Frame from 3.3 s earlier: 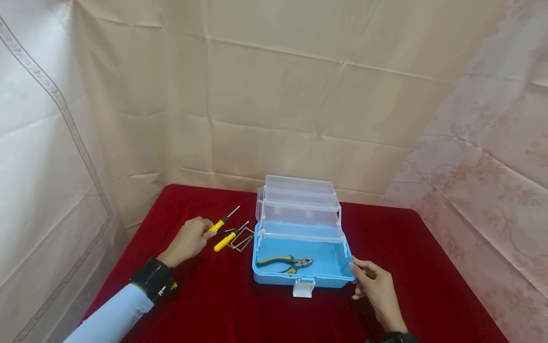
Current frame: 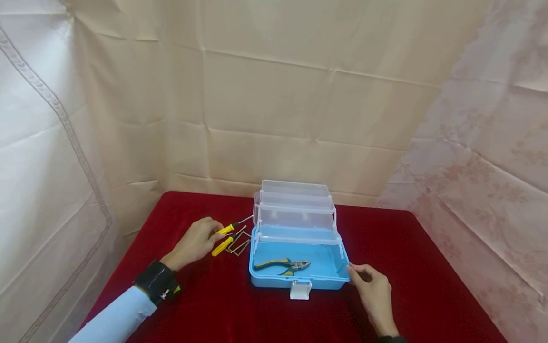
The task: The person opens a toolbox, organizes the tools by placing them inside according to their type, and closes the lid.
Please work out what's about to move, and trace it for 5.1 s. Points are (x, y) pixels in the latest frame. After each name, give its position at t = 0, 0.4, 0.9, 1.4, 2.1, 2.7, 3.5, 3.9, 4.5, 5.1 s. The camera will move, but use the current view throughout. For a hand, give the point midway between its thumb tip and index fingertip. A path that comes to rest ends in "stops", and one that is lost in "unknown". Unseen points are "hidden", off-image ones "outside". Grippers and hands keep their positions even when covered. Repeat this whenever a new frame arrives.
yellow-handled Phillips screwdriver: (231, 227) (233, 226) (235, 226) (239, 225) (244, 225) (246, 224) (251, 224) (252, 224) (257, 227) (259, 226)
left hand: (225, 236) (227, 235) (229, 233) (233, 232) (238, 232) (239, 231) (244, 231) (245, 231) (249, 232) (252, 232)

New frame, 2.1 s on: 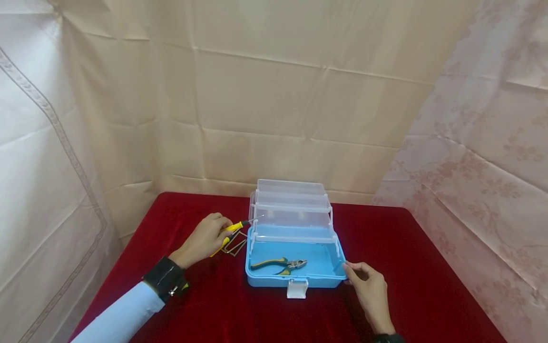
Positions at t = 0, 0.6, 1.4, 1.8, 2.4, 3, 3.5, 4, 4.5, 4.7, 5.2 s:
yellow-handled Phillips screwdriver: (240, 225) (242, 225) (247, 224) (248, 224) (253, 226) (255, 225) (260, 224) (267, 224) (271, 225) (273, 226) (278, 226)
left hand: (234, 232) (235, 232) (240, 231) (241, 231) (245, 232) (248, 232) (253, 230) (259, 230) (262, 230) (265, 230) (271, 230)

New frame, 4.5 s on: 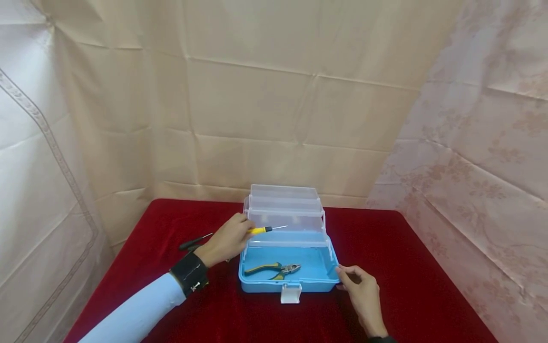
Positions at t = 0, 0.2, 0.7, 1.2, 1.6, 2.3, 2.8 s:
yellow-handled Phillips screwdriver: (264, 230) (266, 230) (271, 230) (275, 231) (278, 234) (281, 236) hidden
left hand: (256, 234) (258, 234) (264, 234) (267, 235) (270, 236) (272, 238) unknown

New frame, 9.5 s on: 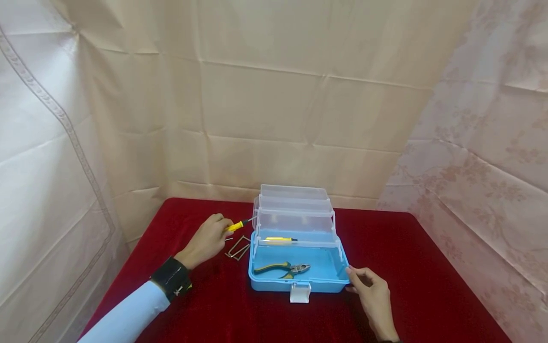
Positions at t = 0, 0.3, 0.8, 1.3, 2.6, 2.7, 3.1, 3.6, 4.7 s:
yellow-handled flathead screwdriver: (241, 224) (241, 224) (243, 224) (244, 226) (251, 226) (252, 226) (254, 225) (257, 224) (264, 223)
left hand: (234, 231) (234, 232) (236, 232) (237, 232) (243, 232) (244, 232) (246, 232) (249, 230) (255, 229)

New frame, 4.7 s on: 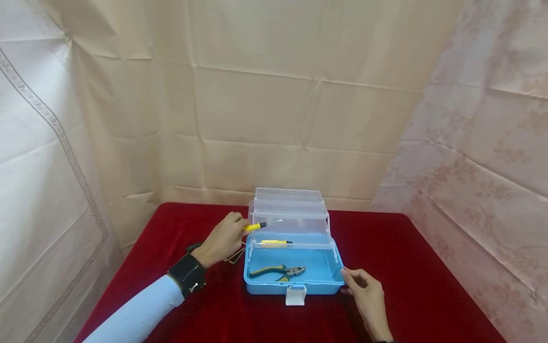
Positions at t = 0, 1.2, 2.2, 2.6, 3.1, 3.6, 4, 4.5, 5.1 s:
yellow-handled flathead screwdriver: (259, 226) (267, 226) (273, 228) (274, 229) (276, 230) (277, 231) (280, 233) (280, 236) (279, 238)
left hand: (250, 232) (259, 232) (266, 232) (266, 232) (267, 234) (268, 235) (272, 236) (272, 238) unknown

